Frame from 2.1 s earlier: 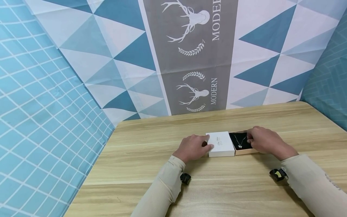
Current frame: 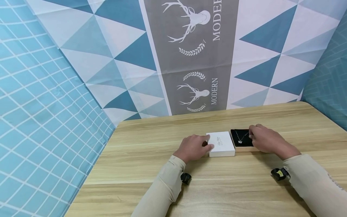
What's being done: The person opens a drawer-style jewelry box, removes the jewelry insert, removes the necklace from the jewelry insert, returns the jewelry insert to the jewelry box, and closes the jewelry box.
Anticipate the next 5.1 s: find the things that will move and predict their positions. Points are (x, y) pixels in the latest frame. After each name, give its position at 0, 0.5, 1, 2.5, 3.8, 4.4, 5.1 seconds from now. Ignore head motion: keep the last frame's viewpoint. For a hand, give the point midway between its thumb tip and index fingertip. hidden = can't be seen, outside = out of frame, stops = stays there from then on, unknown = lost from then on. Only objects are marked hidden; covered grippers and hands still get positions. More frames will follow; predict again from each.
black jewelry insert: (242, 138) (243, 137) (243, 135) (243, 134) (241, 130) (238, 129) (236, 127)
thin silver pendant necklace: (240, 139) (240, 137) (240, 136) (239, 134) (238, 131) (236, 130) (233, 129)
right hand: (250, 137) (250, 136) (250, 136) (250, 134) (248, 131) (245, 130) (244, 128)

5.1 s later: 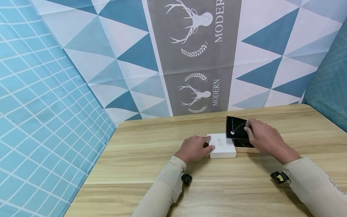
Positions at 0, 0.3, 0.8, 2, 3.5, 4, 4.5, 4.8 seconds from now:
black jewelry insert: (237, 128) (236, 128) (235, 127) (233, 124) (228, 127) stops
thin silver pendant necklace: (234, 130) (233, 131) (231, 130) (229, 128) (225, 132) stops
right hand: (245, 129) (244, 129) (242, 129) (241, 127) (237, 129) stops

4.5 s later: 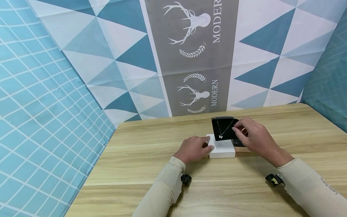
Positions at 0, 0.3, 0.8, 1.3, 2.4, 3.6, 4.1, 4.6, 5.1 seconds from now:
black jewelry insert: (224, 128) (224, 128) (225, 128) (223, 129) (221, 130) (220, 132) (219, 132) (220, 133) (220, 135)
left hand: (209, 147) (208, 148) (209, 147) (207, 144) (212, 139) (210, 139) (210, 140) (209, 140) (208, 136)
right hand: (233, 131) (234, 130) (236, 125) (233, 126) (231, 129) (227, 132) stops

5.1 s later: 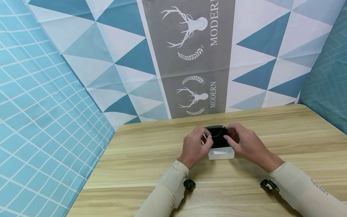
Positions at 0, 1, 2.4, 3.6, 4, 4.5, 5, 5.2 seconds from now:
black jewelry insert: (219, 136) (219, 139) (219, 142) (221, 147) (221, 150) (220, 153) (220, 156) (220, 157)
left hand: (207, 138) (208, 135) (201, 130) stops
right hand: (225, 135) (224, 135) (224, 137) (227, 136) (226, 138) (224, 141) (222, 143) (222, 143)

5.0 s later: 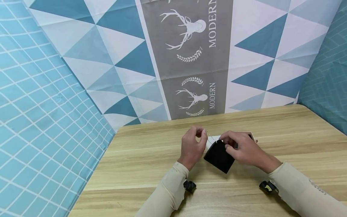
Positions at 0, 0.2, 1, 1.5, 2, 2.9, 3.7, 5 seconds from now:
thin silver pendant necklace: (210, 140) (210, 140) (209, 140) (209, 137) (208, 135) (208, 135) (196, 135) (185, 136)
left hand: (202, 132) (201, 131) (201, 130) (199, 129) (197, 127) (197, 123) (185, 119) (175, 117)

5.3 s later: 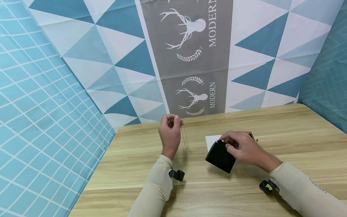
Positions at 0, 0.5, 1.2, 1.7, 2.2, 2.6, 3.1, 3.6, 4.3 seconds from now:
thin silver pendant necklace: (185, 137) (185, 138) (186, 139) (187, 140) (188, 141) (187, 142) stops
left hand: (174, 117) (175, 119) (178, 122) (180, 124) (181, 126) (181, 128) (181, 130) (182, 132) (183, 136)

